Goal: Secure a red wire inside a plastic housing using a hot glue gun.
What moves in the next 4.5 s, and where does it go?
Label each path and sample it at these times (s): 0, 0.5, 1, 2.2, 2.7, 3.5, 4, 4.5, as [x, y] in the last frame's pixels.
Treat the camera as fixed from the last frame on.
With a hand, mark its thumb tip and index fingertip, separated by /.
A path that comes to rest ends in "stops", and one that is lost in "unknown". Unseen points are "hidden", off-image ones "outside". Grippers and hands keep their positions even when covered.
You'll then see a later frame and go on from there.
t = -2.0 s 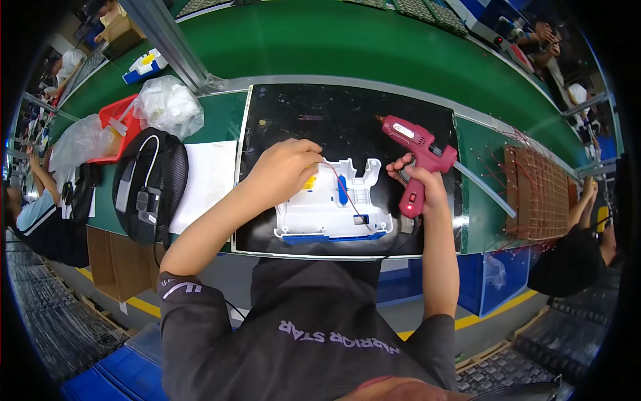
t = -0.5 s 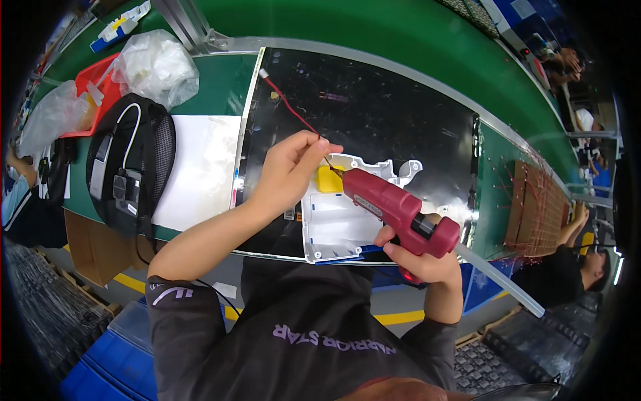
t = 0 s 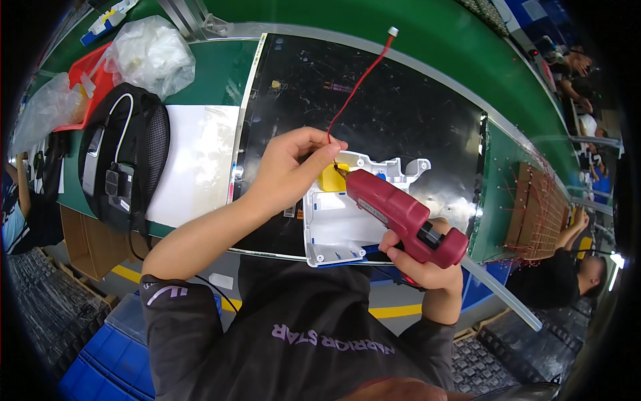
red wire with white connector: [354, 93] [368, 122] [373, 126] [376, 145] [347, 164] [315, 103] [335, 98] [343, 94]
left hand: [336, 148]/[336, 150] [335, 148]/[338, 149] [336, 149]/[339, 150] [334, 151]/[334, 153] [336, 151]/[334, 156] [334, 156]/[333, 162] [334, 161]/[334, 164] [335, 163]/[335, 166]

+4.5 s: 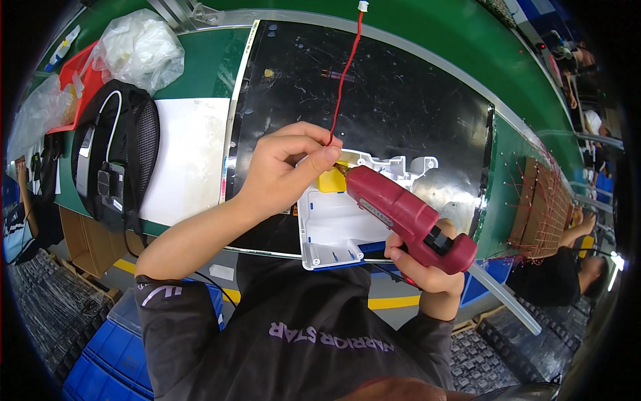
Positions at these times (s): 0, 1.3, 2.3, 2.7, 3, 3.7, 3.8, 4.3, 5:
red wire with white connector: [342, 82] [340, 80] [340, 79] [338, 78] [325, 78] [336, 79] [335, 79] [317, 80] [283, 87]
right hand: [391, 255]/[398, 243] [392, 256]/[400, 247] [391, 257]/[399, 246] [394, 260]/[400, 249] [398, 260]/[405, 250] [402, 262]/[407, 253] [403, 262]/[406, 253] [403, 259]/[405, 249] [402, 257]/[404, 248]

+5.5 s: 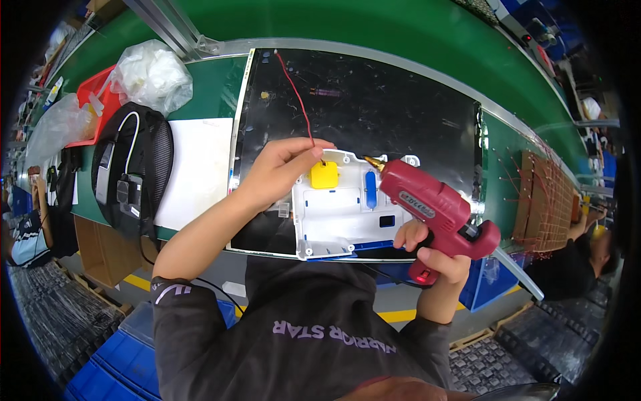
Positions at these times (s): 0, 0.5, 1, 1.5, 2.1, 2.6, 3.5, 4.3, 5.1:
pink hot glue gun: [439, 209] [507, 164] [483, 147] [460, 139] [462, 148] [462, 148] [444, 149] stops
white and blue plastic housing: [351, 206] [364, 174] [391, 5] outside stops
red wire with white connector: [301, 103] [300, 40] outside outside outside outside hidden hidden hidden
left hand: [322, 152]/[333, 151] [310, 99]/[323, 101] outside outside [393, 97]/[397, 74] [371, 235]/[368, 232] [335, 207]/[337, 205] [338, 212]/[342, 207] [333, 213]/[343, 198]
right hand: [422, 255]/[420, 235] [499, 194]/[493, 175] [475, 171]/[469, 156] [449, 164]/[446, 149] [450, 173]/[446, 158] [449, 172]/[445, 156] [427, 159]/[422, 149] [429, 157]/[424, 153] [421, 163]/[422, 153]

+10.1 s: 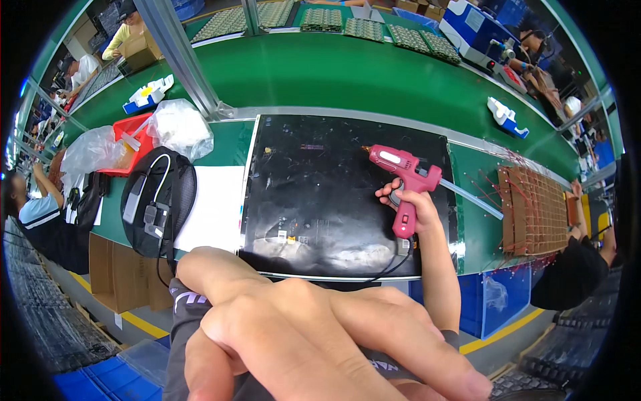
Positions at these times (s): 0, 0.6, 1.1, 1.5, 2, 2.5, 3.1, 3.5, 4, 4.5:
left hand: [215, 360]/outside [200, 329]/outside [247, 352]/[379, 389] outside unknown

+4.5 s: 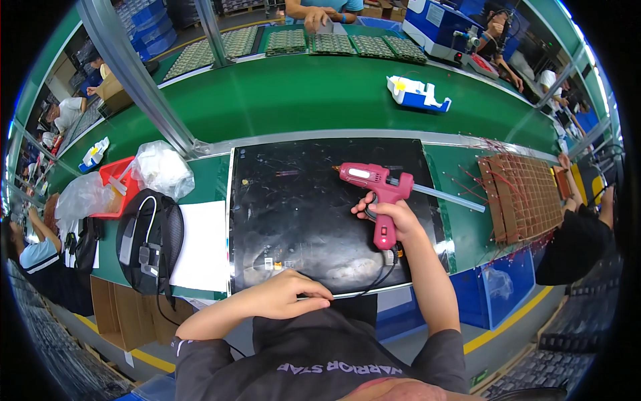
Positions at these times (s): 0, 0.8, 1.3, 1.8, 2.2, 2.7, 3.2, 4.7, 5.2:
pink hot glue gun: [381, 187] [377, 190] [376, 190] [376, 189] [386, 188] [390, 184] hidden [352, 228] [347, 232]
white and blue plastic housing: [418, 95] [418, 95] [396, 91] [352, 67] [301, 172] [305, 241] stops
red wire with white connector: hidden hidden [387, 69] [368, 96] [343, 131] [298, 199] [305, 197] [285, 184] [289, 185]
left hand: [324, 304]/[329, 299] [362, 112]/[366, 104] [375, 102]/[374, 91] [325, 102]/[315, 89] [266, 228]/[263, 219] [280, 284]/[279, 274] [278, 214]/[278, 199] [292, 204]/[296, 204] [291, 207]/[297, 208]

